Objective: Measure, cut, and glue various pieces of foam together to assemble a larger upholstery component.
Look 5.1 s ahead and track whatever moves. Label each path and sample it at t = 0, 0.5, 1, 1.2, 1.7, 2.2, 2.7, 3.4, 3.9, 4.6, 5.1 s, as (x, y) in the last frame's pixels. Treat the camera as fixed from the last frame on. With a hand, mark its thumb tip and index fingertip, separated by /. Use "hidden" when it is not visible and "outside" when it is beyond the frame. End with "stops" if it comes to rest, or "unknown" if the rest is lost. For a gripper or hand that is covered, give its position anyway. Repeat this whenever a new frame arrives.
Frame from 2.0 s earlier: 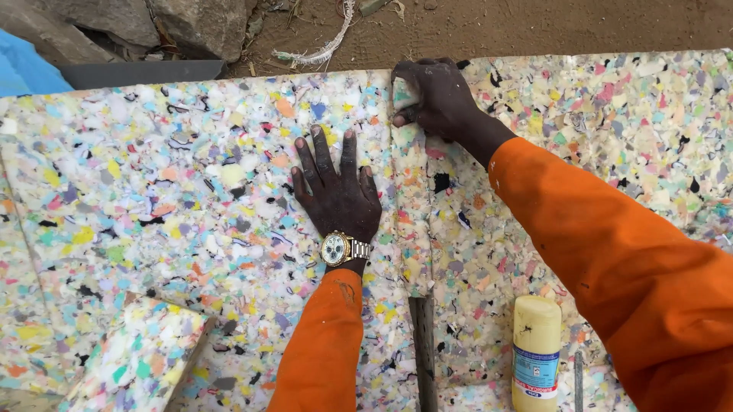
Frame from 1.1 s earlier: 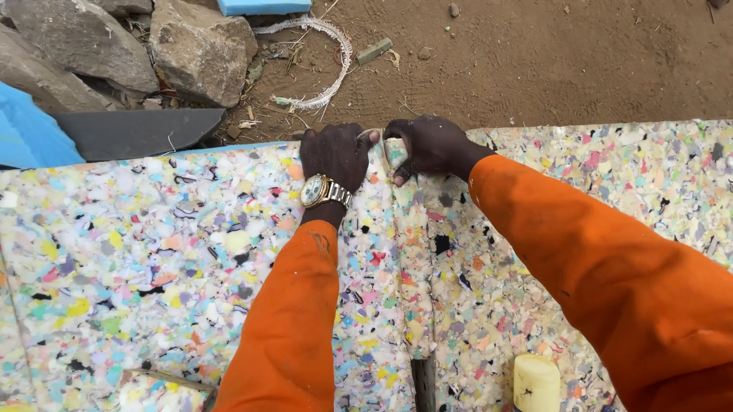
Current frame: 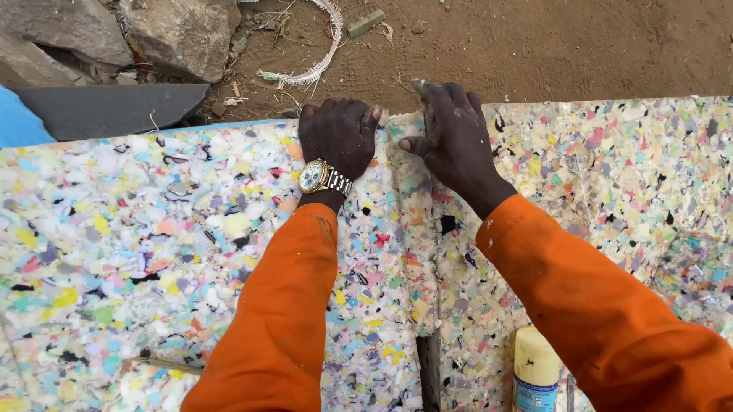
narrow speckled foam strip: (417, 223) (416, 224) (424, 231) (424, 231) (424, 231) (424, 231) (424, 231) (424, 231) (424, 231) (411, 229) (431, 231)
left hand: (379, 107)/(365, 117) (377, 106)/(364, 117) (374, 107)/(356, 113) (382, 105)/(361, 115) (417, 167)/(417, 133) (435, 262)/(433, 228) (432, 302)/(436, 269) (420, 317)/(419, 315) (431, 342)/(436, 307) (411, 178)/(406, 119) (418, 167)/(412, 125)
right hand: (396, 143)/(419, 92) (387, 120)/(392, 118) (434, 172)/(469, 130) (420, 170)/(453, 113) (428, 174)/(448, 111) (426, 178)/(448, 144) (433, 232)/(429, 196) (434, 290)/(444, 252) (442, 299)/(449, 262) (464, 175)/(494, 133) (464, 178)/(491, 140)

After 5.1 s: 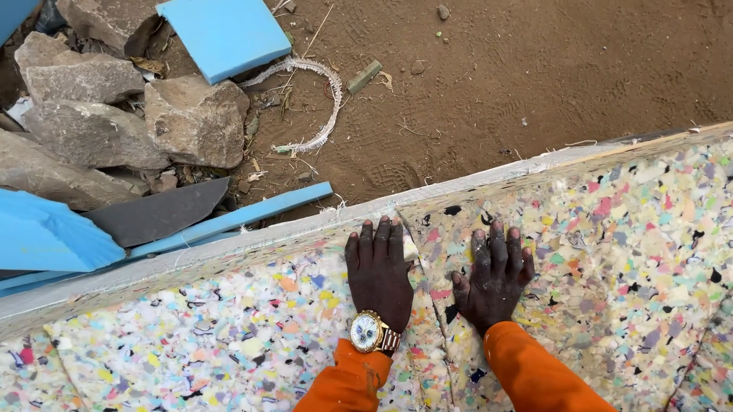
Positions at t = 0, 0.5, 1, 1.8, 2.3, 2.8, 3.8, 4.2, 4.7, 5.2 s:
narrow speckled foam strip: (421, 332) (421, 321) (422, 314) (421, 317) (427, 326) (423, 318) (418, 313) stops
left hand: (408, 261)/(395, 227) (384, 196)/(381, 200) (390, 207)/(380, 207) (402, 224)/(388, 227) (427, 284)/(389, 234) (429, 265)/(406, 226) (407, 256)/(412, 230) (443, 408)/(441, 387) outside outside
right hand: (453, 272)/(477, 231) (455, 270)/(480, 228) (457, 273)/(479, 231) (454, 276)/(477, 234) (455, 283)/(481, 239) (454, 275)/(475, 235) (446, 388)/(461, 350) (443, 377)/(459, 353) outside outside

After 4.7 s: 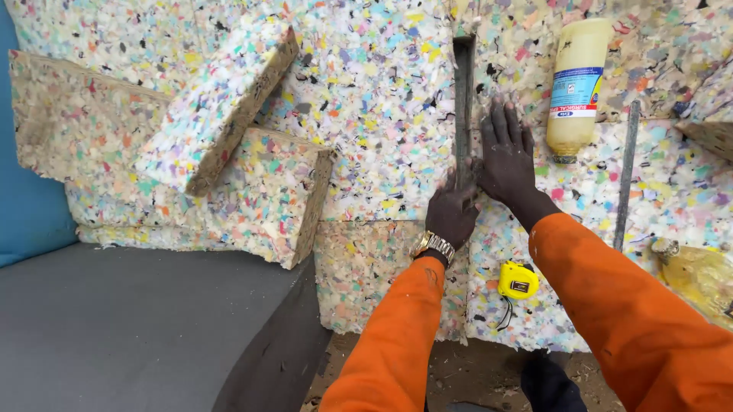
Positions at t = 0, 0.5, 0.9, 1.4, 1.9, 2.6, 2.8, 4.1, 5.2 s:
rectangular speckled foam block: (220, 105) (220, 105) (264, 84) (443, 140) (452, 133) (460, 125) (454, 136) (454, 247) (440, 236)
glue bottle with blue label: (576, 89) (576, 89) (576, 89) (576, 89) (576, 89) (576, 89) (576, 89) (559, 198) (587, 284)
left hand: (477, 203)/(472, 188) (265, 159)/(179, 118) (300, 156)/(248, 112) (470, 199)/(432, 178) (464, 185)/(419, 167) (481, 182)/(437, 156) (474, 184)/(431, 160) (426, 263)/(440, 256) (421, 258)/(415, 251)
right hand: (465, 155)/(482, 117) (483, 182)/(484, 156) (466, 185)/(477, 152) (496, 243)/(494, 220) (523, 270)/(510, 252) (505, 233)/(523, 205) (520, 193)/(554, 166) (511, 168)/(541, 130) (559, 300)/(588, 254)

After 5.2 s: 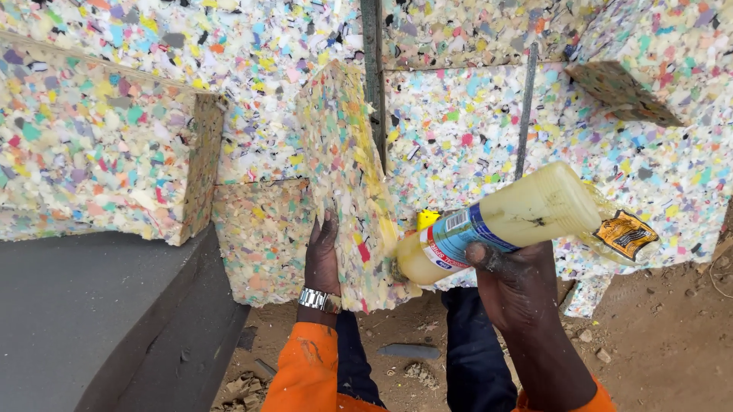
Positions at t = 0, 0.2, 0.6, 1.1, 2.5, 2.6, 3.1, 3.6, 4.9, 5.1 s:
rectangular speckled foam block: (352, 189) (363, 200) (364, 199) (387, 214) (395, 92) (393, 81) (383, 93) (387, 46) (378, 67) (383, 66)
glue bottle with blue label: (495, 224) (493, 166) (488, 168) (496, 106) (548, 133) stops
left hand: (330, 215)/(326, 208) (328, 229)/(328, 220) (333, 222)/(327, 215) (352, 235)/(345, 212) (398, 174)/(377, 135) (403, 170)/(383, 128) (366, 180)/(336, 148) (329, 132)/(305, 101) (421, 184)/(387, 167) (414, 186)/(377, 168)
right hand: (469, 244)/(495, 194) (465, 193)/(501, 145) (462, 194)/(495, 151) (470, 117)/(505, 86) (377, 117)/(446, 73) (374, 99)/(441, 54) (408, 44)/outside (400, 0)/outside (386, 129)/(429, 115) (380, 157)/(426, 126)

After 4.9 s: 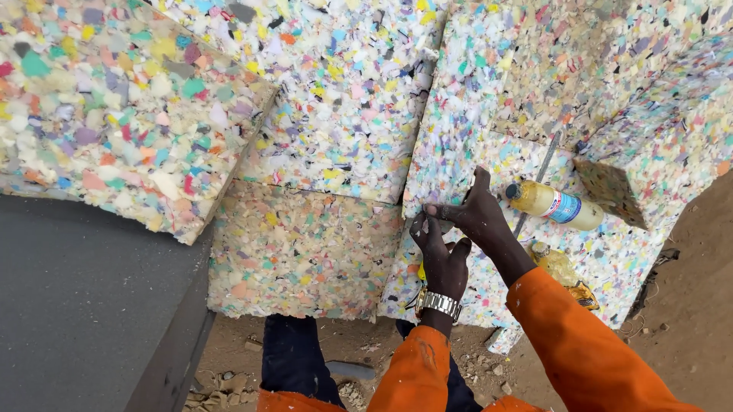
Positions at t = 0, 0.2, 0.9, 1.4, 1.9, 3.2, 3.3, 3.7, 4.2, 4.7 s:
rectangular speckled foam block: (458, 114) (454, 111) (446, 125) (460, 102) (453, 89) (453, 101) (442, 109) (423, 114) (436, 117) (437, 96)
left hand: (468, 231)/(424, 202) (450, 228)/(411, 200) (386, 169)/(331, 116) (385, 160)/(328, 108) (380, 154)/(332, 105) (444, 185)/(410, 125) (432, 175)/(407, 128) (410, 162)/(398, 127) (429, 173)/(411, 134) (465, 127)/(434, 85)
right hand: (449, 172)/(476, 166) (416, 190)/(464, 172) (427, 220)/(472, 176) (436, 225)/(407, 193) (401, 207)/(392, 191) (424, 239)/(429, 211) (405, 248)/(413, 215) (385, 238)/(385, 218) (473, 181)/(497, 151) (446, 67)/(464, 30)

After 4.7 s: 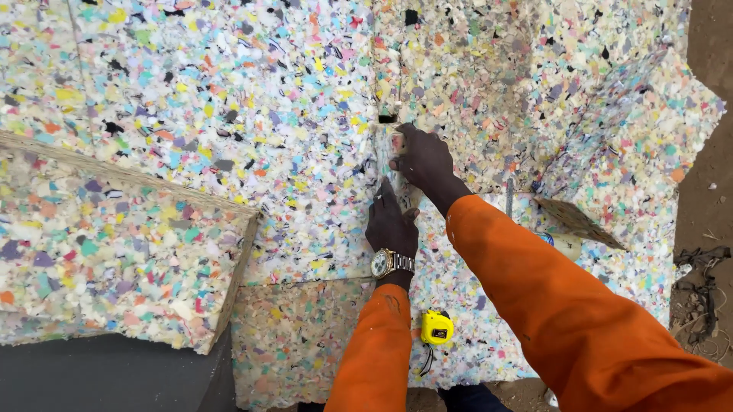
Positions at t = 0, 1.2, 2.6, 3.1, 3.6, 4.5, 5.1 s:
left hand: (421, 204)/(385, 179) (408, 182)/(380, 166) (381, 114)/(370, 116) (371, 177)/(306, 140) (352, 171)/(311, 133) (369, 215)/(320, 185) (367, 213)/(325, 184)
right hand: (396, 160)/(403, 130) (402, 143)/(425, 128) (396, 164)/(409, 150) (394, 216)/(381, 199) (395, 200)/(382, 194) (406, 265)/(383, 250) (410, 251)/(386, 237)

